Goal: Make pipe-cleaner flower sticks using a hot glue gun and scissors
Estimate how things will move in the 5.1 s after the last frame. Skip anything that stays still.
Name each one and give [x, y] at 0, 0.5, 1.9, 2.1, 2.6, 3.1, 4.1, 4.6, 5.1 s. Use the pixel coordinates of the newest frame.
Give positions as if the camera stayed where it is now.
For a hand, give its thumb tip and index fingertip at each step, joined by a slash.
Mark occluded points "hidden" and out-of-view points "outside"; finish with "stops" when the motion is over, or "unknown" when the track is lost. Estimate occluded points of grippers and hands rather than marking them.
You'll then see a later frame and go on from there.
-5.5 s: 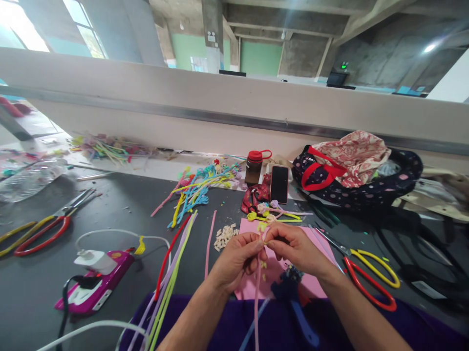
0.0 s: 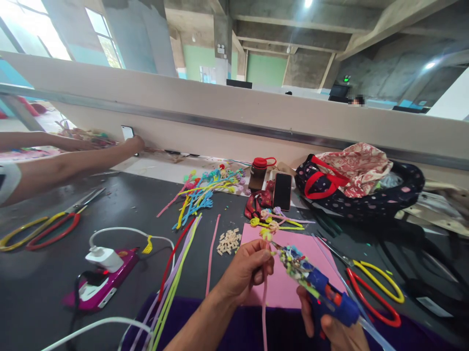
pink pipe-cleaner flower stick: [265, 288] [265, 288] [265, 288] [265, 288] [265, 288] [250, 280] [250, 292] [257, 290] [258, 288]
blue hot glue gun: [319, 287] [318, 287] [320, 288] [318, 289] [319, 289] [326, 269] [287, 280] stops
left hand: [272, 252]/[268, 258] [272, 252]/[268, 258] [273, 252]/[268, 260] [273, 253]/[268, 260] [273, 252]/[268, 259] [255, 238]/[250, 244] [264, 251]/[259, 257] [268, 255]/[266, 263] [269, 254]/[266, 262]
right hand: [323, 321]/[303, 296] [324, 321]/[301, 298] [327, 320]/[302, 300] [326, 322]/[304, 308] [326, 321]/[305, 308] [317, 292]/[315, 277] [303, 280]/[299, 278] [280, 267]/[275, 263] [278, 261]/[275, 263]

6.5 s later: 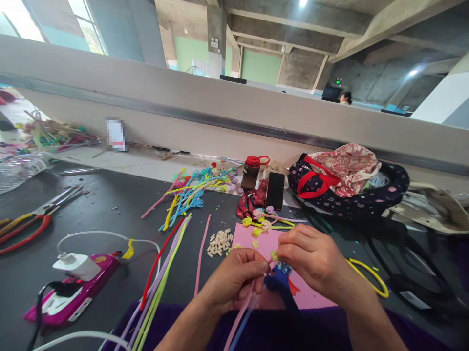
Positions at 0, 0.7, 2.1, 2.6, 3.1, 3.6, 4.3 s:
right hand: [284, 256]/[278, 260] [285, 260]/[277, 262] [293, 264]/[289, 257] [281, 272]/[284, 256] [284, 273]/[287, 263] [282, 268]/[284, 261] [280, 271]/[283, 257]

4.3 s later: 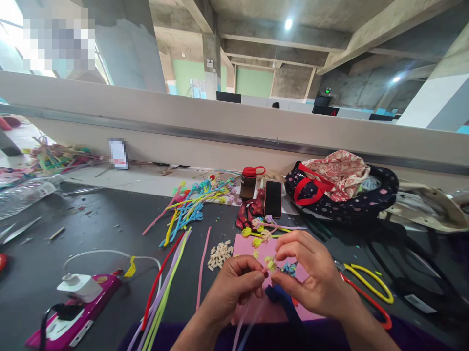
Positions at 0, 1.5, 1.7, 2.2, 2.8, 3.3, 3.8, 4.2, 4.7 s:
pink pipe-cleaner flower stick: [248, 302] [247, 292] [245, 293] [231, 283] [209, 285] [202, 284] [213, 287] [243, 294] [246, 291]
left hand: [266, 272]/[263, 277] [249, 255]/[253, 267] [253, 258]/[259, 266] [238, 253]/[236, 253] [223, 243]/[222, 245] [215, 239]/[216, 242] [231, 245]/[232, 250] [264, 263]/[260, 267] [265, 264]/[259, 268]
right hand: [277, 278]/[279, 264] [246, 281]/[250, 293] [244, 278]/[251, 293] [256, 273]/[250, 273] [238, 265]/[238, 269] [223, 265]/[219, 263] [243, 258]/[243, 263] [280, 262]/[281, 259] [281, 261]/[281, 264]

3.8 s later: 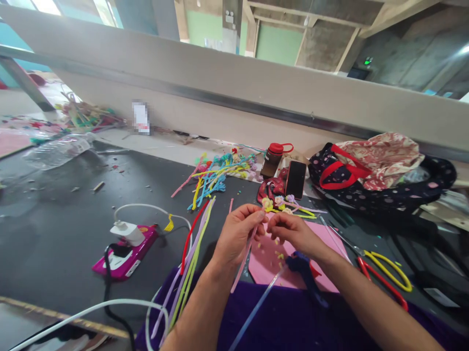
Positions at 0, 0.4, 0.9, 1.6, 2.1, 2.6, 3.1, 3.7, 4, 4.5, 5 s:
pink pipe-cleaner flower stick: [248, 249] [274, 258] [276, 256] [274, 261] [273, 262] [272, 261] [281, 262] [279, 264] stops
left hand: [266, 214]/[265, 219] [296, 235]/[290, 238] [296, 236]/[289, 239] [299, 236]/[290, 238] [296, 236]/[288, 237] [297, 238]/[289, 238] [298, 242]/[294, 245] [295, 247]/[294, 250] stops
right hand: [270, 228]/[269, 232] [312, 236]/[311, 234] [313, 236]/[312, 238] [296, 236]/[298, 245] [298, 236]/[296, 238] [301, 242]/[301, 246] [317, 242]/[315, 245] [314, 246]/[309, 248] stops

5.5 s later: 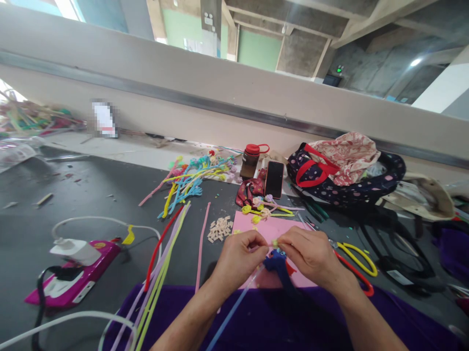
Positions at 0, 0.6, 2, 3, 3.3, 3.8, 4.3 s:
left hand: [266, 248]/[269, 253] [267, 250]/[268, 253] [278, 260]/[272, 268] [275, 256]/[272, 264] [276, 254]/[271, 262] [280, 260]/[272, 267] [279, 261]/[272, 268]
right hand: [282, 246]/[279, 248] [286, 249]/[280, 246] [295, 275]/[281, 246] [290, 271]/[279, 250] [298, 268]/[283, 235] [293, 280]/[282, 256] [290, 280]/[281, 261]

